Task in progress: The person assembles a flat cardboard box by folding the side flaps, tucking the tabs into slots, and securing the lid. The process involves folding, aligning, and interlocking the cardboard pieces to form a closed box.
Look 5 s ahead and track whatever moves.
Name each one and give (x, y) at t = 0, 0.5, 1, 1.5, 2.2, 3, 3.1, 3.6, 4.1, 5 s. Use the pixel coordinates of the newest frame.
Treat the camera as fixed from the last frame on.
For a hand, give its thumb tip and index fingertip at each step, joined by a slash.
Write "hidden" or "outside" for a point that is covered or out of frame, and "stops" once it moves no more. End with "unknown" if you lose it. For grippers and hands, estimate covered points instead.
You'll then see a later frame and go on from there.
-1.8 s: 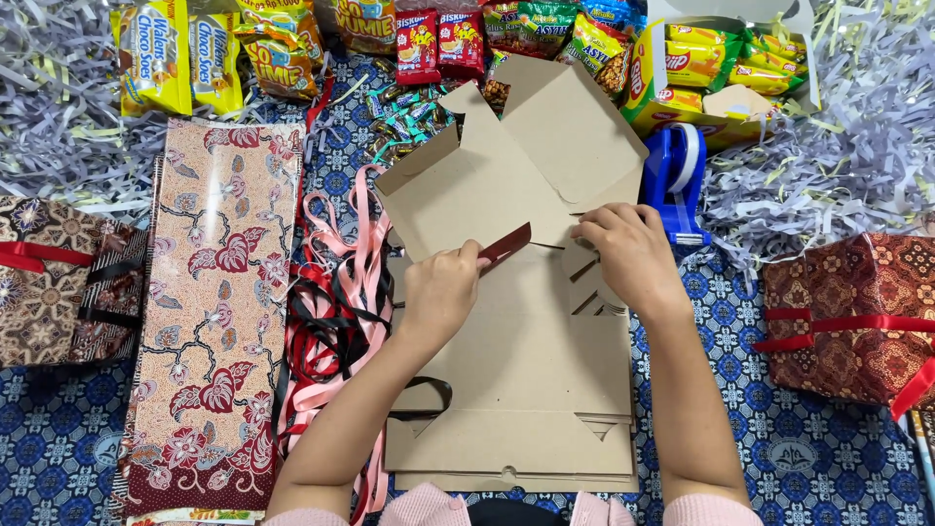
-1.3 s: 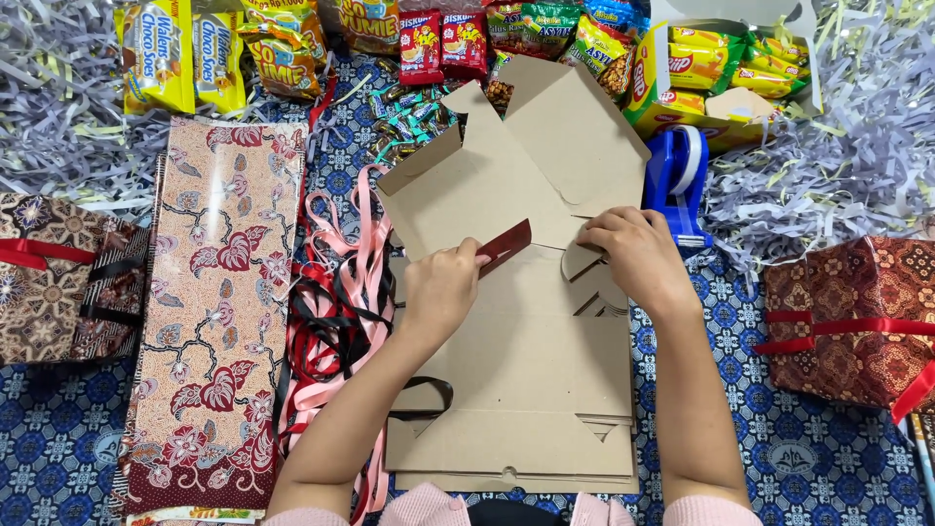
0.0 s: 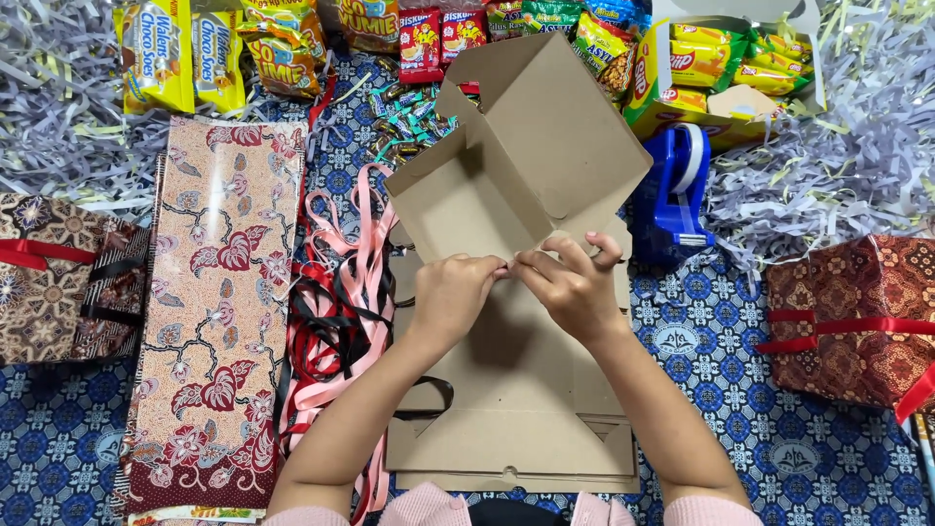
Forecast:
folding cardboard box with patterned lid: (508, 178) (512, 178) (524, 221) (530, 220) (524, 220) (510, 205) (511, 205) stops
left hand: (494, 272)/(494, 271) (524, 293)/(506, 265) (400, 215)/(392, 171) (439, 243)/(463, 227) (492, 273)/(479, 273) (524, 277)/(499, 268) (514, 280)/(499, 275) (512, 273)/(498, 272) (514, 270)/(508, 282) (519, 290)/(529, 262)
right hand: (522, 252)/(525, 272) (542, 244)/(526, 260) (613, 224)/(613, 242) (608, 224)/(612, 238) (611, 206)/(604, 188) (540, 270)/(540, 268) (541, 268)/(539, 268) (546, 272)/(540, 272) (541, 275)/(538, 279) (540, 280)/(542, 287)

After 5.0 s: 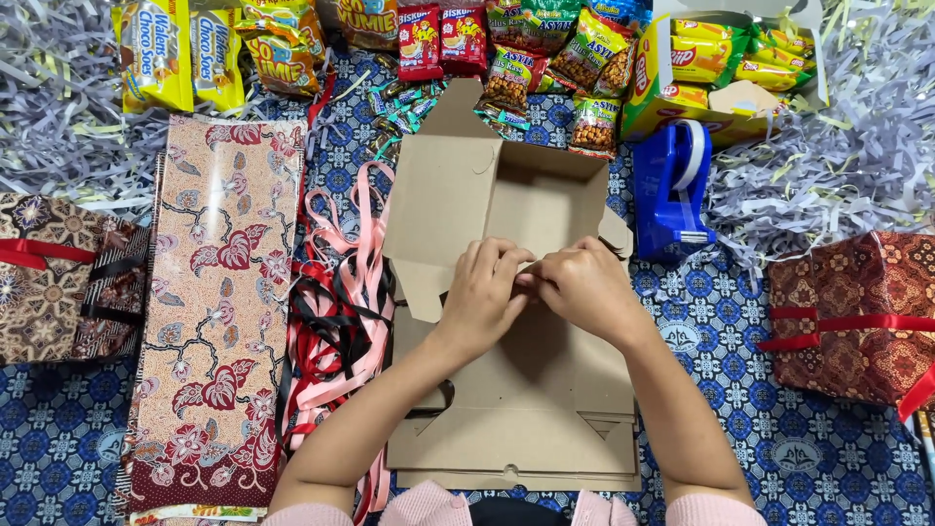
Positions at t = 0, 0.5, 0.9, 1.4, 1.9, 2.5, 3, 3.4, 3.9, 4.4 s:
left hand: (519, 287)/(528, 259) (412, 239)/(380, 231) (389, 227)/(353, 231) (426, 222)/(448, 194) (433, 257)/(458, 230) (481, 269)/(482, 222) (467, 264)/(476, 215) (497, 248)/(475, 216) (495, 251)/(491, 219) (498, 252)/(499, 234)
right hand: (539, 278)/(542, 285) (522, 270)/(519, 268) (501, 294)/(492, 280) (504, 280)/(489, 278) (585, 257)/(552, 212) (565, 245)/(562, 220) (567, 235)/(564, 226) (559, 235)/(558, 226) (554, 240)/(555, 222) (559, 245)/(559, 220)

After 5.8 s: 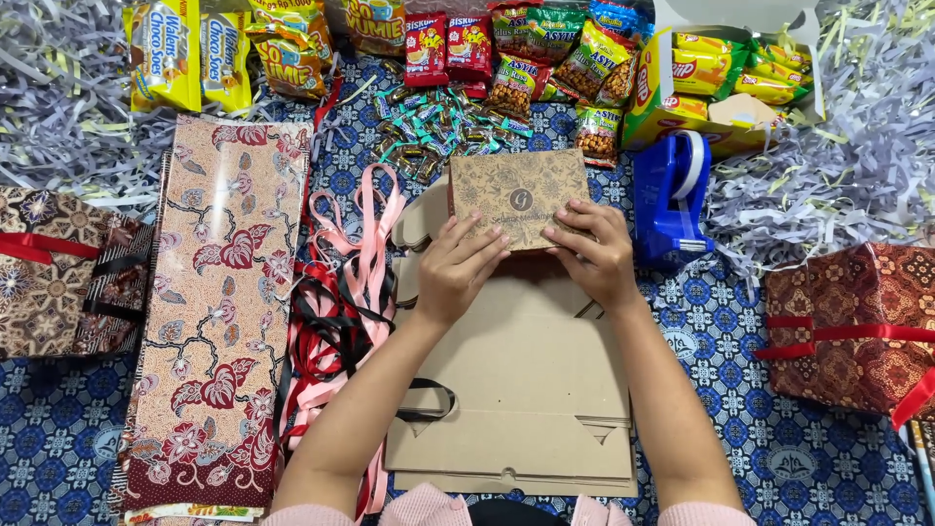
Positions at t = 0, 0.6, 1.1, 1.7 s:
left hand: (508, 250)/(508, 240) (499, 253)/(500, 238) (496, 254)/(499, 237) (470, 242)/(452, 191)
right hand: (543, 245)/(546, 233) (557, 251)/(551, 227) (573, 244)/(560, 219) (589, 237)/(585, 188)

